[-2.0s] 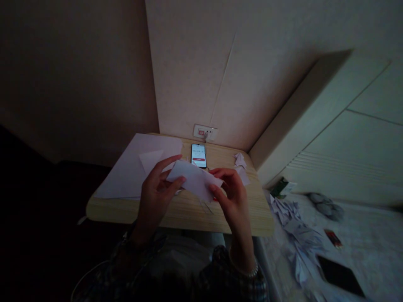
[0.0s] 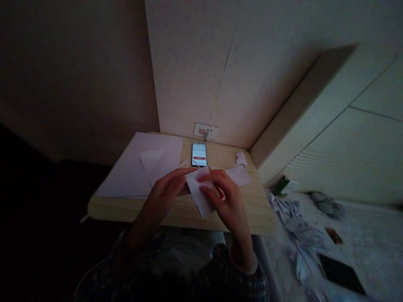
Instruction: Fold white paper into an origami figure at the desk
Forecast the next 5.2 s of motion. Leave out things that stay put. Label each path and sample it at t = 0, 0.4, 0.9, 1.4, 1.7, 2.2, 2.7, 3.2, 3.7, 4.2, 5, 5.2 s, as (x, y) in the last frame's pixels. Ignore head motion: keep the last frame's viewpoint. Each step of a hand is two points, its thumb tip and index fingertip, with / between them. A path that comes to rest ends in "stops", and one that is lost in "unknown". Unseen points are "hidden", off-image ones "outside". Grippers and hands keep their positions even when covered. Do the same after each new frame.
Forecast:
folded white origami paper: (200, 190) (198, 185) (198, 186) (201, 172) (188, 168) (188, 174) (197, 185) (201, 192) (204, 188) (201, 194) (201, 188) (199, 188)
left hand: (190, 174)/(197, 172) (190, 176)/(193, 170) (200, 181)/(189, 181) (203, 170)/(198, 167) (189, 165)/(187, 169) (190, 170)/(186, 173) (199, 181)/(189, 186) (195, 184)/(189, 189) (199, 188)/(187, 185) (201, 192)/(198, 192) (198, 182)/(195, 184) (199, 181)/(195, 183)
right hand: (201, 186)/(197, 182) (200, 182)/(204, 181) (197, 180)/(205, 189) (203, 165)/(209, 177) (190, 162)/(195, 171) (192, 170)/(194, 177) (202, 181)/(204, 188) (209, 186)/(208, 193) (216, 185)/(220, 181) (213, 188)/(220, 179) (214, 191)/(218, 185) (209, 194)/(207, 194)

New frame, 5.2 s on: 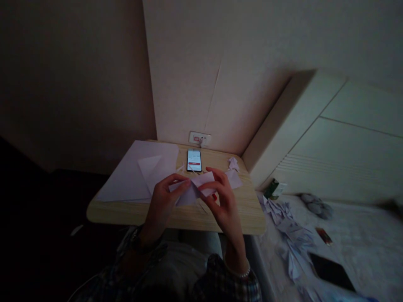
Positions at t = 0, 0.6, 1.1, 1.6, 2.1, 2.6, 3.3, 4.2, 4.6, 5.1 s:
left hand: (192, 181)/(188, 184) (189, 180)/(185, 183) (191, 183)/(187, 185) (191, 182)/(186, 185) (194, 185)/(192, 182) (195, 189)/(190, 191) stops
right hand: (201, 192)/(199, 192) (199, 188)/(203, 179) (201, 185)/(204, 190) (198, 188)/(202, 191) (198, 190)/(201, 190) (199, 190)/(198, 193) (198, 188)/(199, 194) (198, 188)/(198, 190) (200, 188)/(201, 191) (197, 188)/(200, 185)

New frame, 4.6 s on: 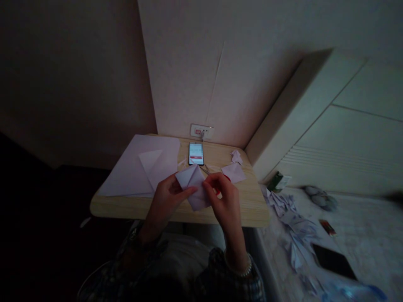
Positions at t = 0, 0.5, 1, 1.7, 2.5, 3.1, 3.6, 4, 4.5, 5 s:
folded white origami paper: (195, 185) (192, 184) (194, 184) (189, 188) (190, 192) (189, 186) (191, 182) (192, 181) (197, 177) (201, 171)
left hand: (198, 186)/(192, 177) (197, 185)/(190, 177) (197, 184)/(191, 185) (193, 184)/(188, 180) (189, 176)/(186, 179) (191, 179)/(186, 177) (194, 187)/(188, 177) (191, 181)/(180, 174) (187, 177)/(181, 170) (189, 180)/(189, 171)
right hand: (203, 182)/(204, 186) (200, 182)/(203, 179) (202, 180)/(203, 190) (196, 186)/(197, 195) (195, 187)/(197, 196) (196, 183)/(198, 193) (196, 182)/(198, 187) (199, 181)/(200, 192) (203, 177)/(202, 188) (204, 177)/(204, 189)

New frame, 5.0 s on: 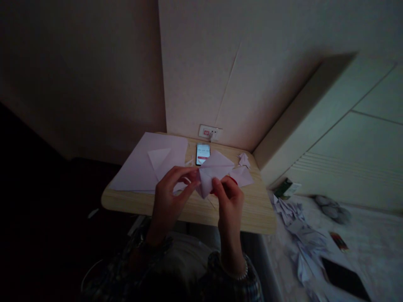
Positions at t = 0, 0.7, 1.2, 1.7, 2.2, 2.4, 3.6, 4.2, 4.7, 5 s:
folded white origami paper: (211, 172) (208, 169) (204, 182) (205, 183) (203, 185) (202, 187) (200, 186) (191, 178) stops
left hand: (198, 181)/(199, 171) (200, 182)/(199, 177) (199, 183)/(194, 174) (199, 177)/(194, 175) (205, 190)/(193, 171) (203, 191)/(192, 170) (200, 182)/(192, 166) (197, 175)/(193, 170) stops
right hand: (213, 178)/(213, 190) (210, 179)/(200, 197) (218, 178)/(220, 168) (217, 179)/(217, 185) (211, 182)/(218, 166) (212, 182)/(215, 169) (213, 180)/(216, 177) (201, 185)/(196, 164) (211, 187)/(201, 167) (203, 189)/(200, 182)

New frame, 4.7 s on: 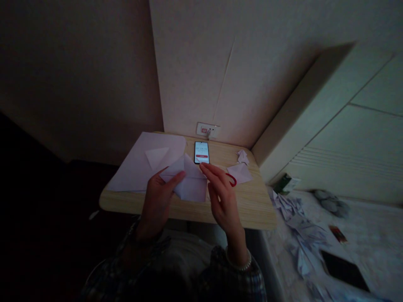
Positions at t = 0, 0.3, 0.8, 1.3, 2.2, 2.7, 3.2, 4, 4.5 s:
folded white origami paper: (187, 179) (189, 180) (195, 182) (199, 190) (201, 191) (200, 184) (202, 176) (197, 185) (204, 181)
left hand: (190, 170)/(185, 167) (191, 171)/(186, 167) (198, 176)/(194, 174) (204, 193)/(197, 187) (207, 192)/(199, 186) (201, 187)/(194, 187) (182, 164)/(195, 168) (200, 183)/(196, 178) (205, 188)/(197, 177)
right hand: (208, 185)/(198, 165) (200, 187)/(197, 180) (203, 181)/(204, 190) (205, 185)/(208, 195) (210, 180)/(213, 191) (208, 184)/(210, 189) (216, 182)/(214, 186) (209, 180)/(208, 181) (213, 178)/(214, 177)

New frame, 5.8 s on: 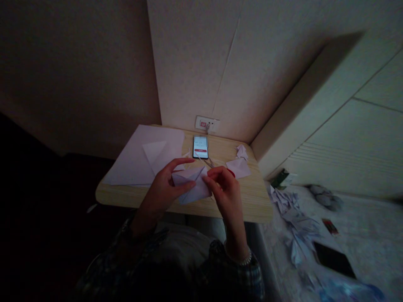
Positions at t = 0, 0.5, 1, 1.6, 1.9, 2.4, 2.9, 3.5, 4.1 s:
left hand: (199, 182)/(193, 162) (198, 176)/(188, 158) (200, 180)/(189, 160) (202, 186)/(193, 174) (203, 186)/(197, 176) (204, 183)/(195, 171) (205, 190)/(195, 173) (202, 186)/(192, 172) (201, 193)/(197, 184)
right hand: (203, 177)/(207, 178) (199, 177)/(202, 179) (199, 176)/(201, 183) (211, 175)/(210, 181) (208, 174)/(207, 179) (206, 176)/(209, 177) (200, 182)/(202, 184) (205, 176)/(209, 185) (201, 177)/(208, 187)

